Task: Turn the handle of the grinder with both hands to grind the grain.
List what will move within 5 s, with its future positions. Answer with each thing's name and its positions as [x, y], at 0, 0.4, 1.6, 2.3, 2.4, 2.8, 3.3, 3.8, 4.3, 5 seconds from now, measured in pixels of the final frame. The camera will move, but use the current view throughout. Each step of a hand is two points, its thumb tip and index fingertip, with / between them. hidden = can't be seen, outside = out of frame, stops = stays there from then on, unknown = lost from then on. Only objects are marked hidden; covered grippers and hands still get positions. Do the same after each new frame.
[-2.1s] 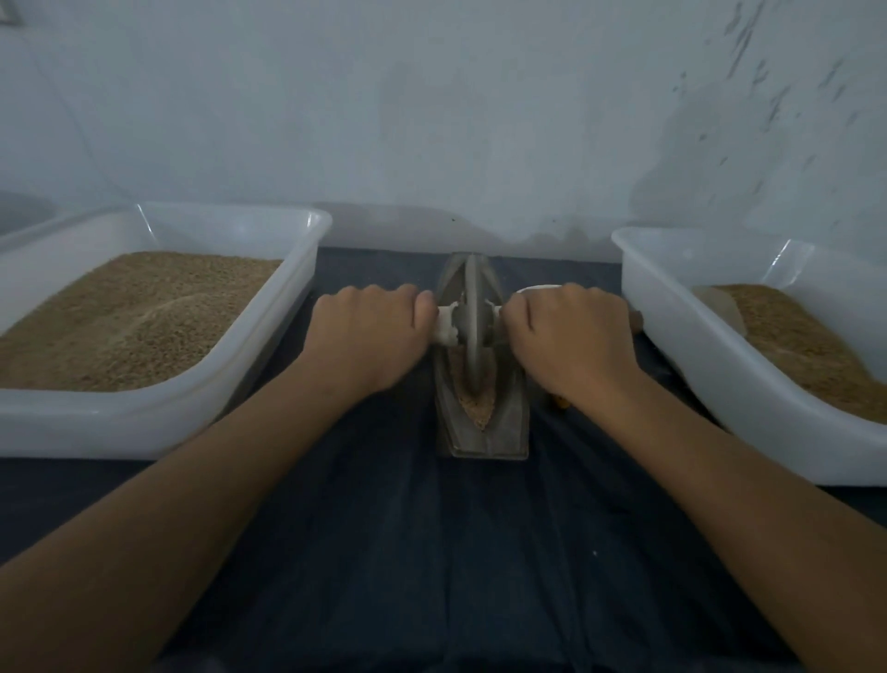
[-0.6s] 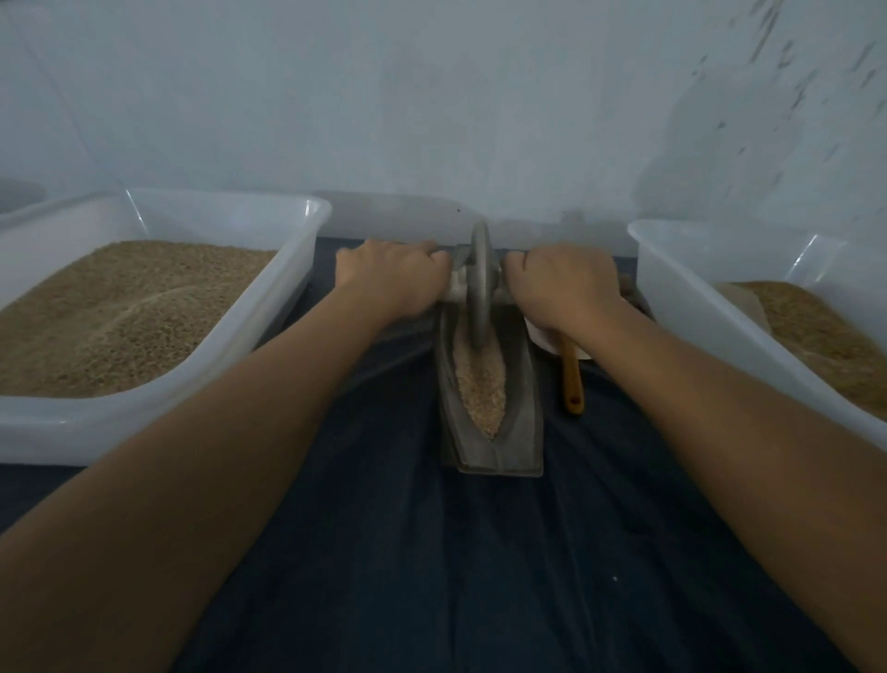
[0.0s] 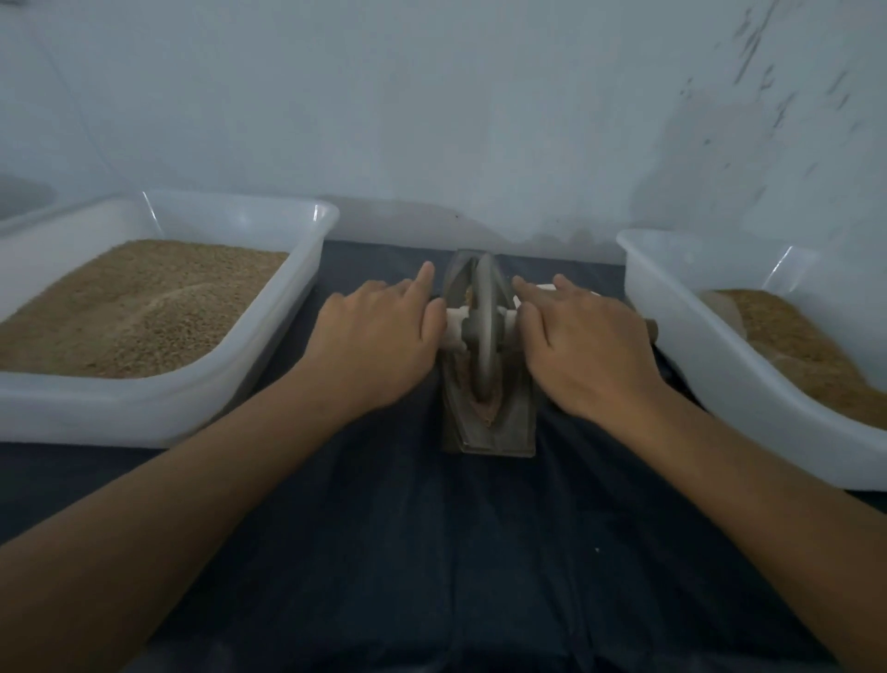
metal grinding wheel with white-wrapped handles: [485, 327] [485, 295] [472, 280] [487, 322] [483, 314] [472, 282] [504, 334] [481, 290] [487, 321] [478, 281]
left hand: [432, 299]/[425, 261] [439, 266]/[425, 271] [427, 267]/[416, 271] [437, 292]/[433, 253] [435, 281]/[428, 272] [434, 274]/[417, 283] [452, 301]/[442, 256] [434, 269]/[419, 278] [439, 293]/[440, 276] [435, 264]/[418, 277]
right hand: [532, 301]/[515, 285] [526, 271]/[536, 301] [502, 250]/[524, 292] [530, 302]/[521, 288] [526, 288]/[521, 310] [500, 251]/[523, 291] [544, 320]/[543, 300] [508, 256]/[526, 300] [532, 294]/[528, 308] [505, 249]/[523, 291]

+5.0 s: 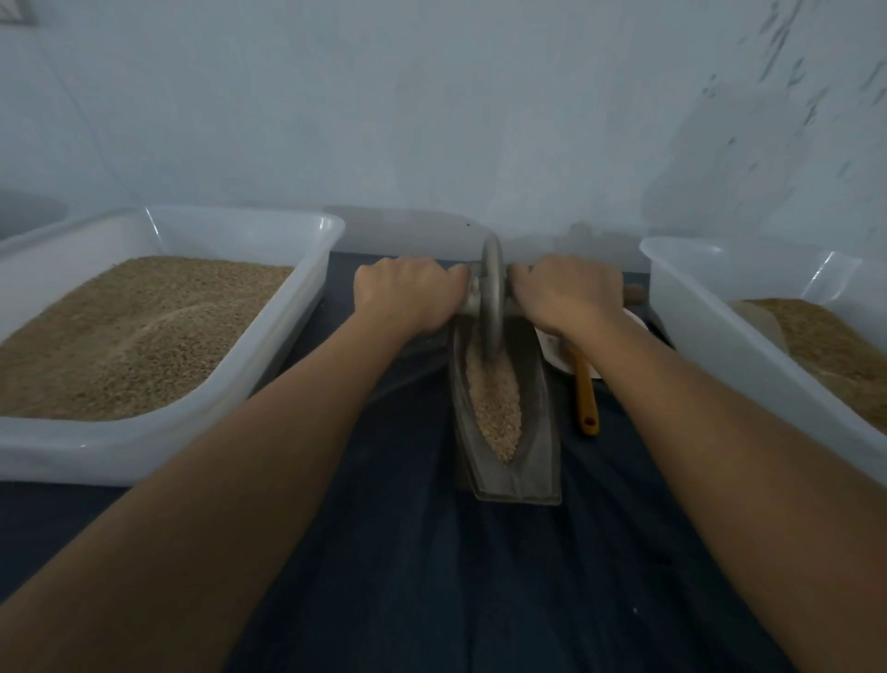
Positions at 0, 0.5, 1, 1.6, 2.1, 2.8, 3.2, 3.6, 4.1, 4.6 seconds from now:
metal grinding wheel with white-wrapped handles: [492, 296] [501, 347] [497, 305] [497, 321] [493, 325] [492, 293] [499, 333] stops
left hand: [446, 278]/[428, 291] [450, 318]/[448, 290] [455, 280]/[435, 304] [458, 289]/[437, 300] [453, 304]/[429, 321] [448, 271]/[427, 283] [452, 310]/[437, 288] [453, 291]/[437, 289] [454, 305]/[430, 318] [457, 300]/[445, 276]
right hand: [520, 261]/[540, 305] [543, 312]/[538, 345] [526, 269]/[544, 319] [532, 278]/[541, 324] [534, 288]/[540, 335] [519, 258]/[535, 303] [540, 304]/[534, 297] [531, 289]/[534, 324] [533, 291]/[534, 334] [531, 296]/[529, 319]

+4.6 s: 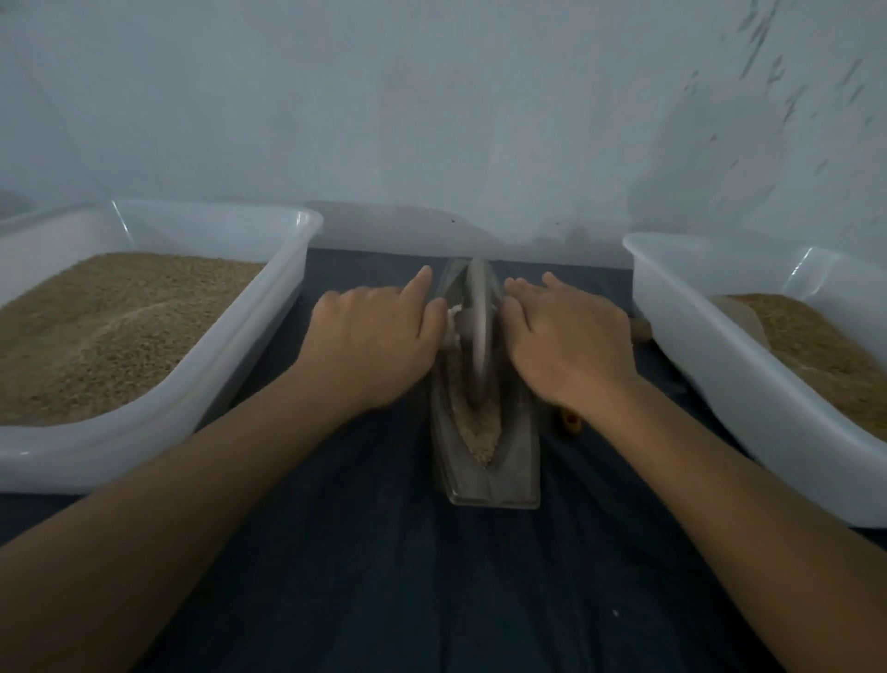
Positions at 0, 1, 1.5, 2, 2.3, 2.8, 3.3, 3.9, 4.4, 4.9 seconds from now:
metal grinding wheel with white-wrapped handles: [480, 329] [478, 333] [479, 318] [479, 331] [476, 289] [481, 341] [475, 303] [472, 343] [474, 299] [480, 339]
left hand: [435, 296]/[424, 273] [432, 298]/[422, 262] [438, 280]/[422, 289] [433, 302]/[419, 291] [448, 261]/[421, 280] [442, 315]/[422, 290] [437, 279]/[414, 294] [426, 320]/[409, 311] [436, 274]/[414, 285] [431, 313]/[414, 308]
right hand: [511, 292]/[510, 316] [508, 296]/[502, 299] [511, 282]/[511, 325] [508, 292]/[500, 315] [498, 256]/[514, 299] [517, 315]/[513, 291] [500, 267]/[515, 319] [509, 320]/[512, 285] [501, 264]/[514, 308] [521, 310]/[512, 289]

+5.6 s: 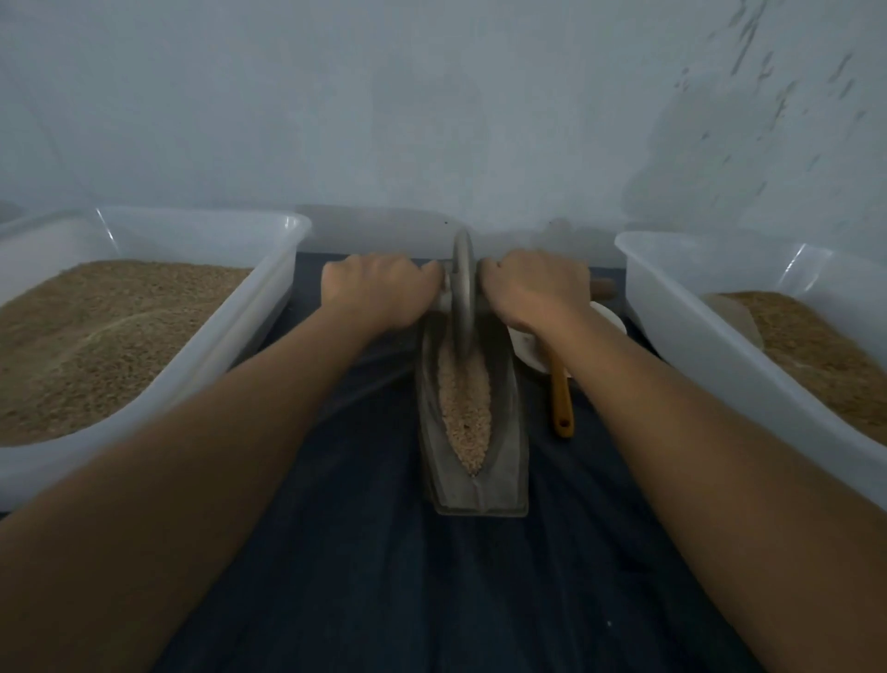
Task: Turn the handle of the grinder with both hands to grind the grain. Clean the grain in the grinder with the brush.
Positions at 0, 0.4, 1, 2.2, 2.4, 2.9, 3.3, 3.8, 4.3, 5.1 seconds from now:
metal grinding wheel with white-wrapped handles: [463, 290] [472, 336] [470, 300] [449, 324] [426, 322] [380, 287] [370, 278] [377, 281] [362, 273] [380, 282]
small orange-handled brush: [559, 384] [559, 384] [559, 384] [559, 384] [559, 384] [556, 359] [550, 243] [470, 283] [473, 248] [471, 291]
left hand: [421, 273]/[402, 286] [425, 312]/[414, 300] [435, 276]/[409, 294] [399, 297]/[374, 362] [374, 300]/[361, 361] [343, 276]/[355, 330] [336, 278]/[361, 324] [335, 277]/[362, 336] [326, 279]/[361, 335] [337, 279]/[363, 325]
right hand: [488, 258]/[505, 298] [508, 309]/[505, 318] [494, 263]/[508, 311] [591, 343]/[584, 350] [577, 410]/[541, 386] [567, 405]/[549, 387] [585, 236]/[583, 236] [505, 262]/[505, 278] [506, 227]/[506, 240] [505, 250]/[507, 274]

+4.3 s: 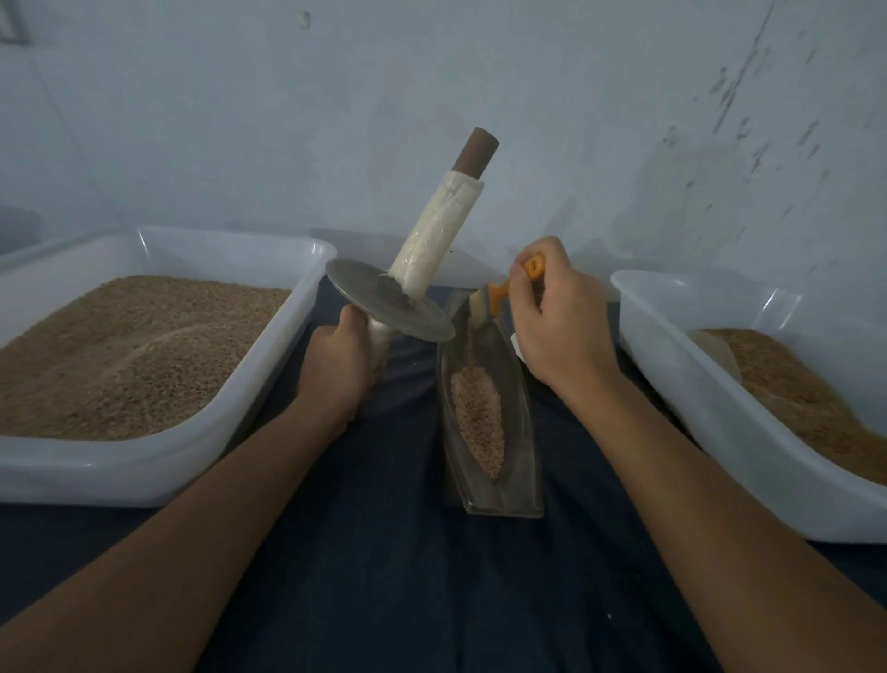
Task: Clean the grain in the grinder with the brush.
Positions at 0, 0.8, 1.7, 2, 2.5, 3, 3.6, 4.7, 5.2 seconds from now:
metal grinding wheel with white-wrapped handles: [391, 300] [405, 308] [413, 316] [412, 315] [419, 320] [421, 320] [412, 310] [415, 312] [434, 333]
small orange-handled brush: [504, 289] [499, 323] [544, 310] [532, 365] [526, 364] [531, 371] [526, 371] [608, 293] [565, 386]
left hand: [359, 304]/[386, 355] [369, 304]/[386, 346] [379, 311]/[387, 353] [380, 310]/[387, 357] [385, 312]/[391, 361] [384, 307]/[393, 362] [377, 304]/[389, 357] [376, 307]/[386, 362] [390, 317]/[385, 382]
right hand: [521, 267]/[520, 278] [519, 286]/[520, 306] [581, 223]/[589, 276] [550, 236]/[574, 296] [545, 228]/[566, 288] [565, 235]/[582, 305] [552, 248]/[568, 317] [687, 213]/[655, 255] [560, 435]/[554, 412]

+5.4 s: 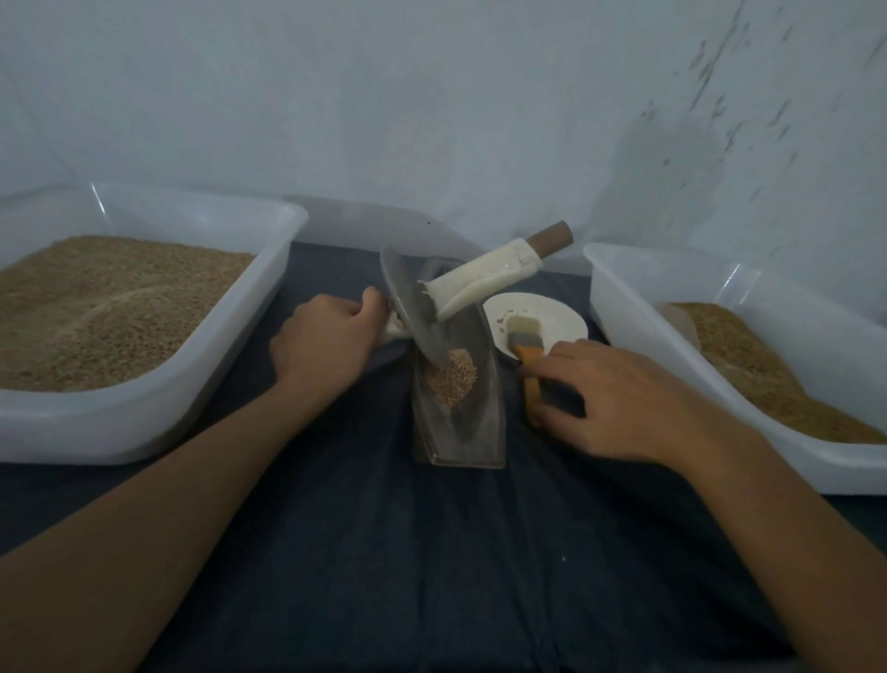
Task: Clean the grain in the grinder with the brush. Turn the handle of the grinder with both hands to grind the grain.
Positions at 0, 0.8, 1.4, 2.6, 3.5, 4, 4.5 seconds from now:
metal grinding wheel with white-wrapped handles: [414, 307] [454, 310] [451, 337] [453, 326] [452, 322] [452, 334] [456, 298]
small orange-handled brush: [529, 365] [537, 404] stops
left hand: [372, 287]/[353, 348] [414, 276]/[367, 302] [382, 339]/[389, 308] [392, 319]/[376, 318] [389, 306]/[374, 311] [379, 336]/[366, 339] [398, 263]/[382, 272]
right hand: [534, 408]/[526, 391] [485, 283]/[507, 318] [516, 300]/[533, 346] [516, 294]/[532, 338] [512, 290]/[524, 326] [519, 299]/[532, 345] [505, 273]/[517, 306]

